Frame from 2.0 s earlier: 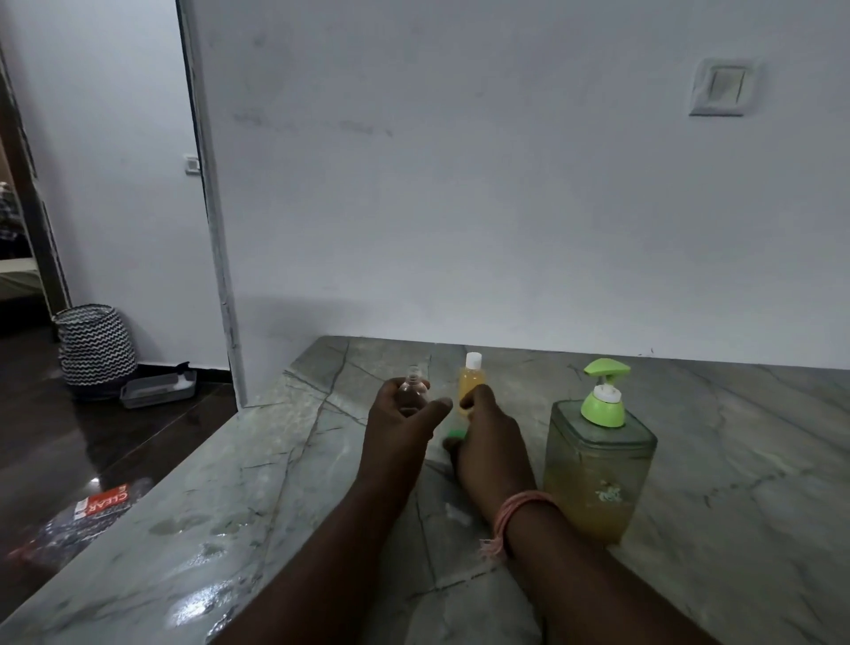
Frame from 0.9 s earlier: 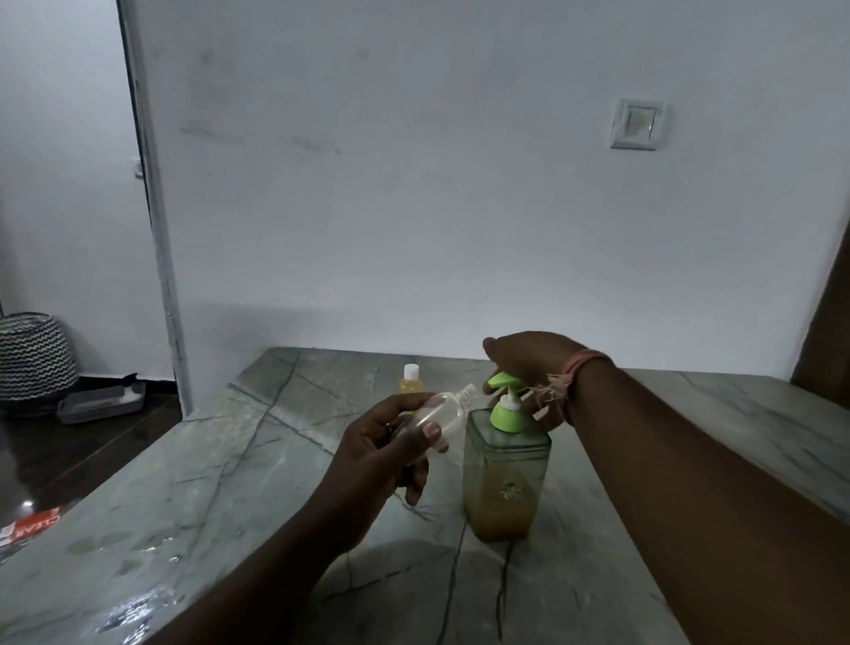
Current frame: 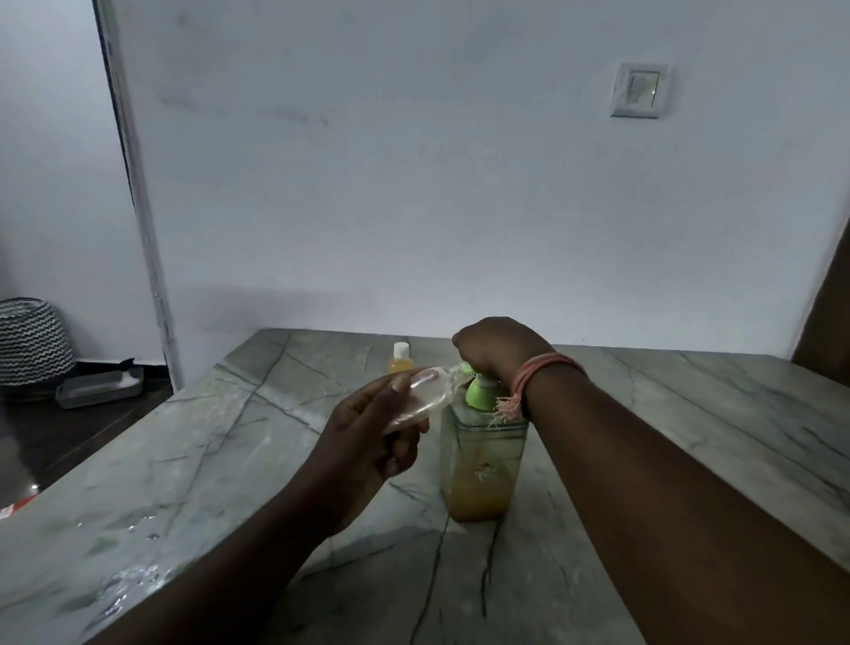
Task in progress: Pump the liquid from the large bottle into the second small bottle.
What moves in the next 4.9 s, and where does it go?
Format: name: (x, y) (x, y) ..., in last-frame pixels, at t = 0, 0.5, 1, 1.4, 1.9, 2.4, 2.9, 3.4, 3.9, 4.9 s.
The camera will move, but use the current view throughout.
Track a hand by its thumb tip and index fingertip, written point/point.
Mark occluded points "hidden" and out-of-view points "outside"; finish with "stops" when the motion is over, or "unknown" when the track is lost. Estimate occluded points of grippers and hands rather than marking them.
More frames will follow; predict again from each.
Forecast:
left hand: (409, 380)/(437, 375) (407, 395)/(431, 403) (411, 397)/(436, 404) (417, 401)/(438, 409) (412, 389)/(440, 392) (403, 400)/(437, 391) (418, 414)/(454, 396) (400, 400)/(448, 387) (400, 391)/(455, 399) (376, 394)/(447, 417)
right hand: (468, 342)/(471, 366) (460, 331)/(466, 353) (454, 314)/(467, 330) (442, 316)/(463, 340) (441, 315)/(459, 344) (446, 293)/(460, 352) (463, 316)/(472, 346) (464, 314)/(471, 340) (463, 308)/(478, 333) (437, 303)/(463, 337)

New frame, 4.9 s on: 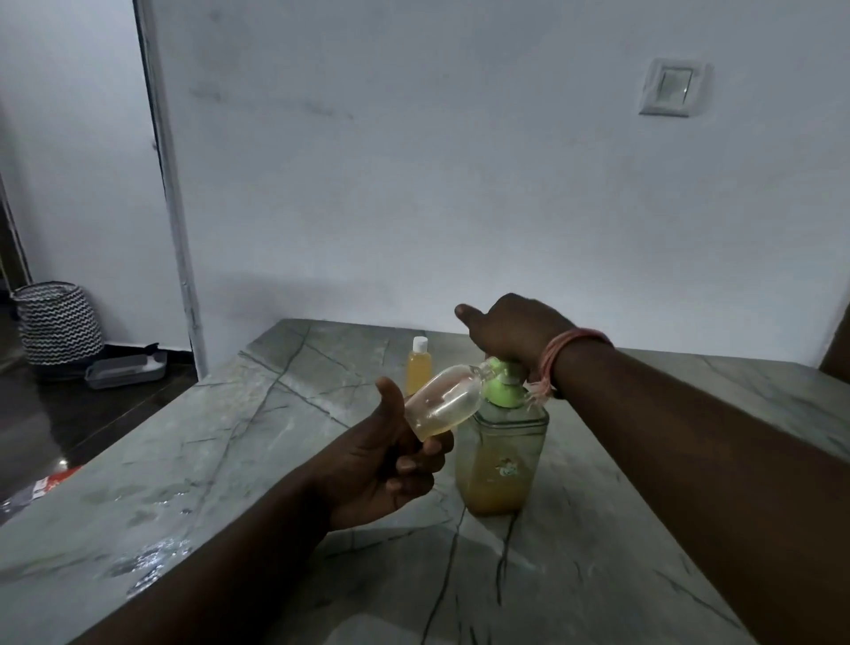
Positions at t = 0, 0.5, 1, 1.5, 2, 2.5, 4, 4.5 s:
left hand: (400, 385)/(467, 411) (421, 394)/(462, 418) (411, 391)/(460, 408) (422, 387)/(472, 397) (433, 394)/(473, 398) (426, 386)/(468, 395) (429, 386)/(471, 395) (425, 382)/(465, 391)
right hand: (459, 299)/(483, 333) (462, 291)/(484, 335) (471, 314)/(484, 343) (472, 317)/(493, 344) (469, 317)/(492, 343) (459, 313)/(489, 336) (458, 298)/(490, 329) (462, 306)/(489, 334)

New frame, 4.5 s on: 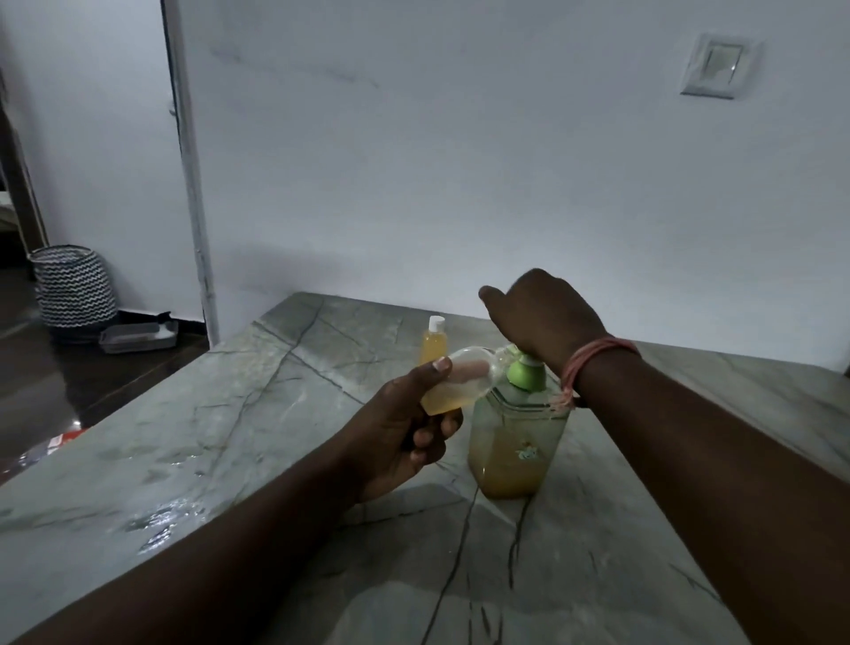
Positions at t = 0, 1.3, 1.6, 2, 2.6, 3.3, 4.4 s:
left hand: (448, 360)/(489, 372) (453, 366)/(491, 379) (458, 372)/(485, 386) (470, 388)/(497, 394) (464, 386)/(487, 389) (459, 379)/(489, 385) (457, 375)/(486, 382)
right hand: (487, 286)/(514, 316) (498, 262)/(520, 304) (491, 288)/(519, 317) (502, 305)/(520, 327) (500, 300)/(519, 316) (499, 299)/(521, 322) (491, 289)/(518, 310)

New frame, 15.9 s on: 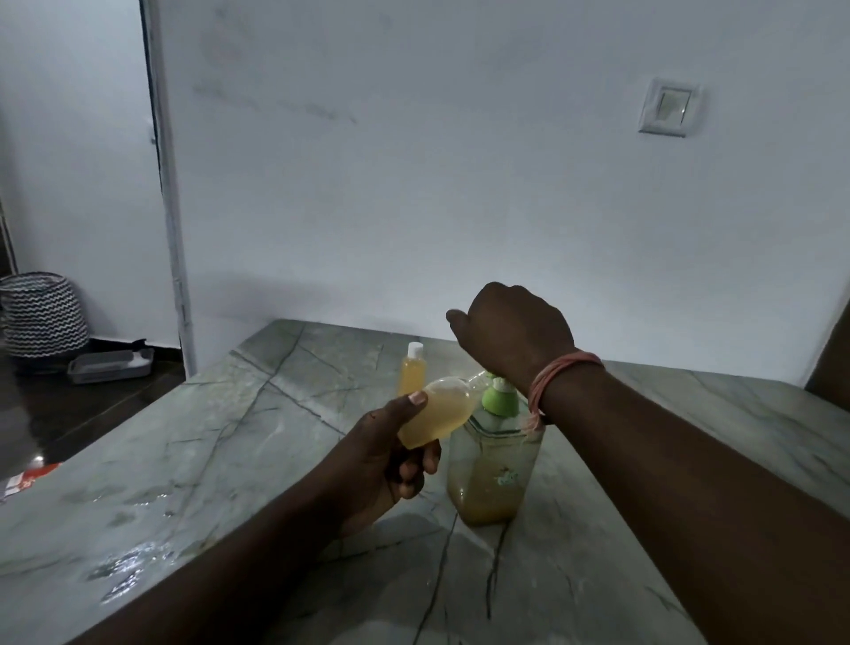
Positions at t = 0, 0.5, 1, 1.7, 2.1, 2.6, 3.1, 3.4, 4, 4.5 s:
right hand: (456, 305)/(486, 324) (456, 312)/(483, 332) (459, 312)/(486, 338) (458, 317)/(485, 338) (457, 320)/(486, 342) (458, 314)/(487, 341) (462, 315)/(488, 345) (463, 308)/(491, 339) (464, 305)/(491, 337) (466, 313)/(490, 345)

